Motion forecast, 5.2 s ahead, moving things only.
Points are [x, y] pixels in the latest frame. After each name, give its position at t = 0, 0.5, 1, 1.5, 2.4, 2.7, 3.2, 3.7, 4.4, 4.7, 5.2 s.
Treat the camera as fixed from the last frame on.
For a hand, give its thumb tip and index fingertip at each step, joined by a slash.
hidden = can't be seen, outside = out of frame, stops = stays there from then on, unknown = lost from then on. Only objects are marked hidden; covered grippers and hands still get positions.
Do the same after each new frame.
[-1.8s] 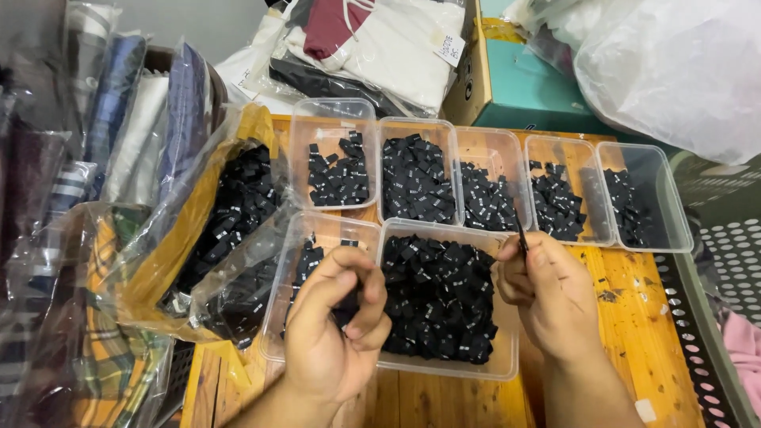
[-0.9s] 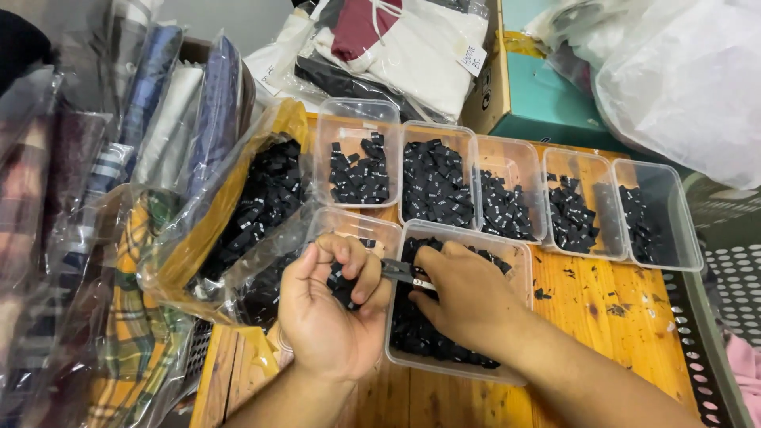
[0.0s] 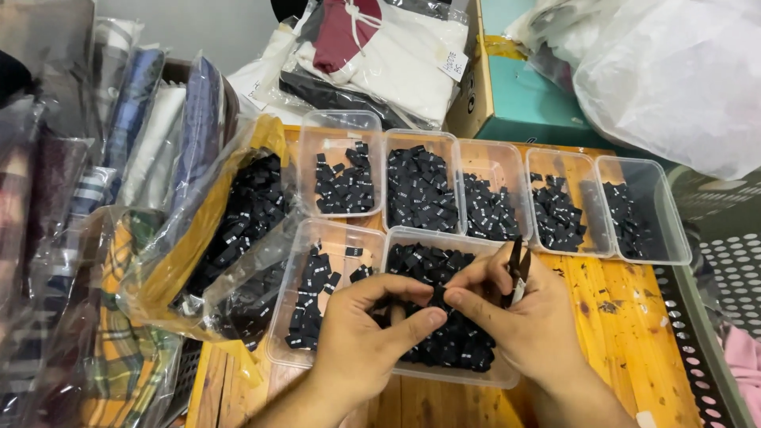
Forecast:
black thread snips: [518, 271] [488, 287] [440, 303] [438, 307] stops
small black fabric size label: [439, 295] [427, 292] [419, 293] [419, 297] stops
left hand: [440, 313]/[430, 294] [425, 300]/[424, 292] [413, 299]/[416, 289] [413, 303]/[415, 298] stops
right hand: [451, 295]/[507, 294] [489, 287]/[471, 309] [457, 319]/[439, 318] [451, 324]/[441, 324] [449, 322]/[441, 325] [448, 322]/[439, 323] [445, 324]/[436, 324] [444, 324]/[437, 324] [451, 318]/[445, 329] [447, 321]/[440, 326] [447, 321]/[438, 329]

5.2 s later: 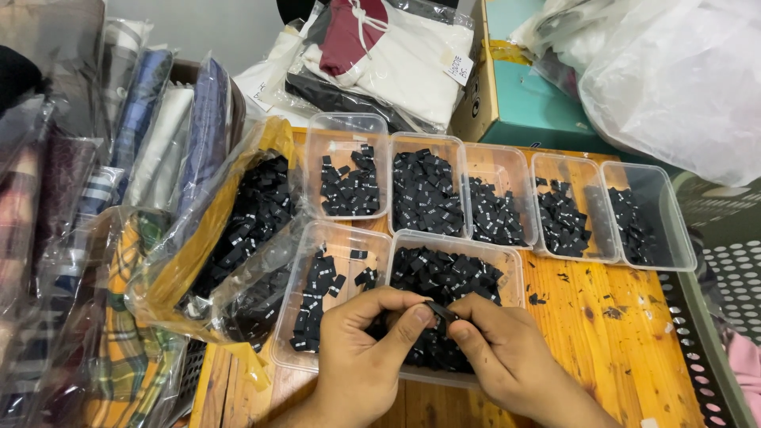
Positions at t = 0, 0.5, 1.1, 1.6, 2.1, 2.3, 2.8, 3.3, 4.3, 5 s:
black thread snips: [444, 313] [446, 312] [446, 313] [446, 313] [448, 313] [448, 314] [448, 311] [484, 314] [487, 319] [494, 317]
small black fabric size label: [429, 307] [430, 308] [432, 308] [432, 309] [434, 310] [434, 310] [435, 309] [427, 297] [438, 326] [431, 315]
left hand: [426, 310]/[427, 306] [425, 310]/[426, 308] [426, 310]/[427, 308] [429, 313]/[428, 311] [430, 315]/[430, 312] [433, 315]/[429, 313] [430, 313]/[430, 308] [420, 302]/[421, 293] [408, 308]/[406, 301] [428, 321]/[427, 309]
right hand: [456, 326]/[445, 334] [456, 327]/[447, 331] [456, 327]/[448, 332] [459, 328]/[450, 334] [460, 328]/[452, 332] [460, 327]/[451, 333] [463, 324]/[451, 330] [448, 321]/[451, 323] [444, 334]/[448, 321] [458, 331]/[462, 332]

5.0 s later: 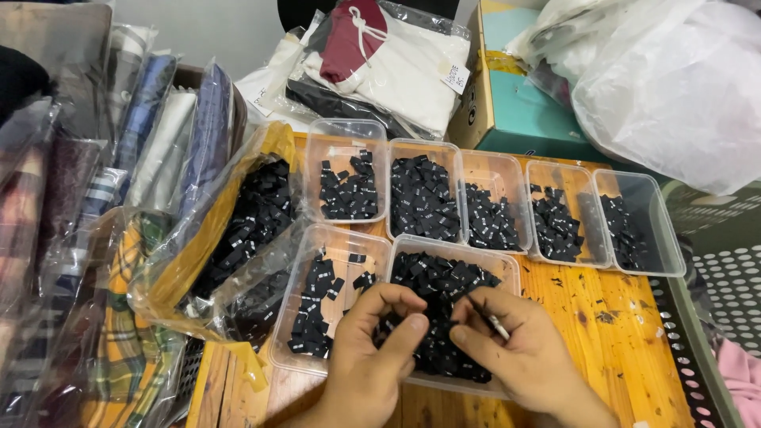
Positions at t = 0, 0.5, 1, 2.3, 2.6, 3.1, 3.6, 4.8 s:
black thread snips: [489, 317] [464, 317] [439, 316] stops
left hand: [425, 321]/[424, 309] [427, 316]/[429, 309] [415, 310]/[418, 297] stops
right hand: [454, 331]/[458, 333] [482, 311]/[454, 311] [448, 335]/[435, 332] stops

